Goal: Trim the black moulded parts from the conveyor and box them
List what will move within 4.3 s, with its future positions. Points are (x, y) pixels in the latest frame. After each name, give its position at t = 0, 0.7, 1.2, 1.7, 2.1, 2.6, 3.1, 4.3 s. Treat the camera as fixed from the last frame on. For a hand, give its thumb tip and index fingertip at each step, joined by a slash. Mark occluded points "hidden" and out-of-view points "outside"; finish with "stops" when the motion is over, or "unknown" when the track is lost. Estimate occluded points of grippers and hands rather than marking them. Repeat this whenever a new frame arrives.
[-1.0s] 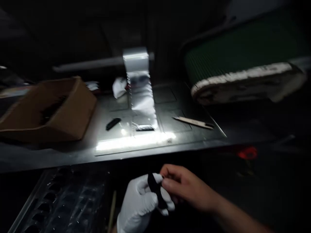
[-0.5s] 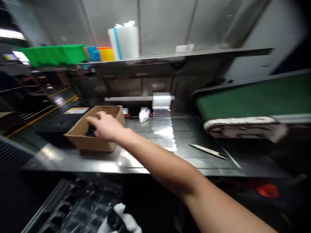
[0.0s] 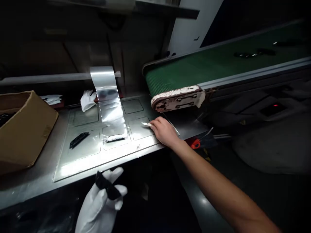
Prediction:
black moulded part: hidden (135, 181) (135, 186) (127, 183) (130, 192) (131, 195) (118, 183) (119, 179)
craft knife: (155, 126) (149, 167) (147, 174) (146, 174) (139, 170) (139, 172) (142, 181) (155, 131)
right hand: (155, 126)/(152, 123) (147, 176)/(136, 171) (150, 181)/(138, 177) (151, 181)/(139, 174) (145, 173)/(135, 169) (146, 173)/(144, 174) (147, 181)/(143, 180) (156, 134)/(150, 129)

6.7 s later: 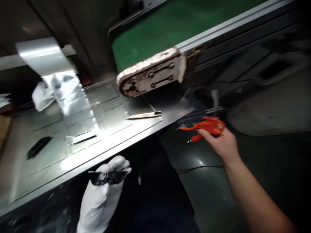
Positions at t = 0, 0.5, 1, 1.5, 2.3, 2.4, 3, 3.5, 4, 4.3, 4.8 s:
black moulded part: (109, 177) (91, 180) (61, 202) (66, 135) (74, 132) stops
black moulded part: (84, 137) (84, 137) (84, 137) (84, 137) (84, 137) (84, 137) (84, 137) (83, 140) (70, 205) outside outside
craft knife: (144, 116) (144, 116) (144, 116) (144, 116) (136, 112) (116, 113) (92, 130) (126, 115) (129, 115) stops
red air blow gun: (208, 126) (175, 128) stops
left hand: (105, 186)/(109, 170) (85, 184)/(86, 170) (72, 195)/(67, 185) (23, 172)/(22, 164) (63, 147)/(68, 143) (51, 144)/(58, 138) (60, 144)/(64, 139) (72, 142)/(79, 142) (62, 221)/(62, 212) outside outside
right hand: (189, 135)/(188, 130) (154, 139)/(156, 141) (65, 203)/(69, 200) (67, 131)/(76, 131) (130, 114)/(130, 112) (111, 117)/(111, 116) (92, 128)/(88, 129) (124, 115)/(122, 109) (65, 230)/(79, 219) outside (107, 204)/(113, 196)

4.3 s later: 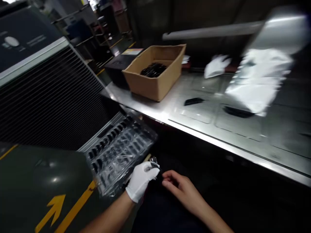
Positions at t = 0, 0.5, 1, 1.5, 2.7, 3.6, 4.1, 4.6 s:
black moulded part: (239, 113) (239, 113) (239, 113) (244, 116) (238, 136) hidden hidden (232, 134)
black moulded part: (154, 164) (102, 165) hidden hidden hidden hidden hidden hidden
clear protective film strip: (260, 78) (260, 78) (260, 78) (251, 74) (249, 85) hidden hidden (246, 81)
left hand: (155, 167)/(154, 168) (105, 159)/(103, 163) (185, 135)/(197, 126) (246, 116)/(248, 116) (234, 135)/(244, 135) unknown
right hand: (165, 181)/(164, 180) (189, 179)/(187, 178) (222, 187)/(214, 186) (237, 193)/(226, 195) outside/(299, 138) unknown

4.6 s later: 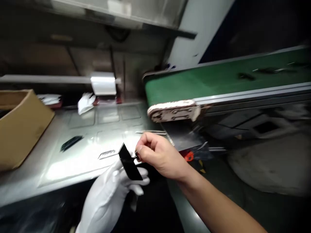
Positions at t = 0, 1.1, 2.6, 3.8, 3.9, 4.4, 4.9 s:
black moulded part: (129, 163) (118, 200) (32, 225) (115, 194) (114, 196) (116, 198) (116, 195)
craft knife: (153, 133) (153, 133) (153, 133) (124, 190) (124, 192) (125, 196) (124, 206)
black plastic sprue: (137, 157) (125, 190) hidden hidden hidden hidden hidden
left hand: (116, 175)/(136, 172) (114, 199)/(123, 184) outside/(34, 207) (106, 193)/(125, 181) (105, 194)/(125, 183) (105, 196)/(127, 185) (105, 194)/(123, 186)
right hand: (136, 150)/(139, 151) (133, 200)/(124, 199) (128, 134)/(124, 129) (127, 194)/(120, 190) (127, 195)/(123, 194) (128, 200)/(123, 199) (127, 210)/(116, 205)

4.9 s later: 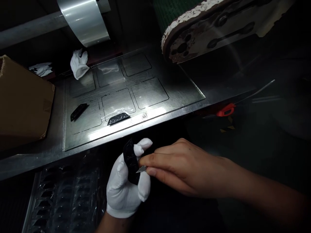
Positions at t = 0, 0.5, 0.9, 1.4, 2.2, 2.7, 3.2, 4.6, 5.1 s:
black moulded part: (131, 160) (131, 164) (129, 166) (130, 164) (128, 164) (132, 166) (110, 160) (114, 165) (116, 152)
craft knife: (145, 169) (143, 144) (137, 145) (142, 140) (141, 141) hidden hidden (143, 159) (161, 93)
left hand: (118, 159)/(140, 150) (123, 166)/(142, 153) (129, 167)/(145, 158) (126, 159)/(144, 156) (126, 158)/(145, 161) (130, 157)/(140, 176) (102, 164)/(113, 152) (116, 166)/(116, 154) (110, 154)/(115, 142)
right hand: (148, 174)/(136, 167) (157, 147)/(140, 136) (149, 144)/(139, 140) (153, 139)/(149, 139) (149, 135)/(151, 139) unknown

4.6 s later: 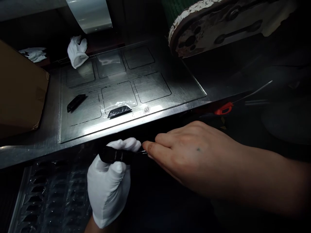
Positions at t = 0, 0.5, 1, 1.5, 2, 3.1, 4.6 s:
black moulded part: (118, 155) (119, 143) (135, 144) (140, 144) (141, 147) (141, 129) (114, 99)
craft knife: (145, 152) (164, 88) (179, 81) (179, 81) (179, 81) (179, 81) (174, 85)
red air blow gun: (224, 109) (224, 109) (224, 109) (221, 159) (187, 151) (224, 112) (224, 112)
left hand: (121, 157)/(119, 145) (115, 145)/(119, 132) unknown
right hand: (160, 152)/(151, 152) (168, 89)/(160, 84) (204, 114)/(202, 110) (206, 167)/(206, 164) (185, 160)/(190, 160) (191, 118)/(192, 126) (175, 83)/(172, 80)

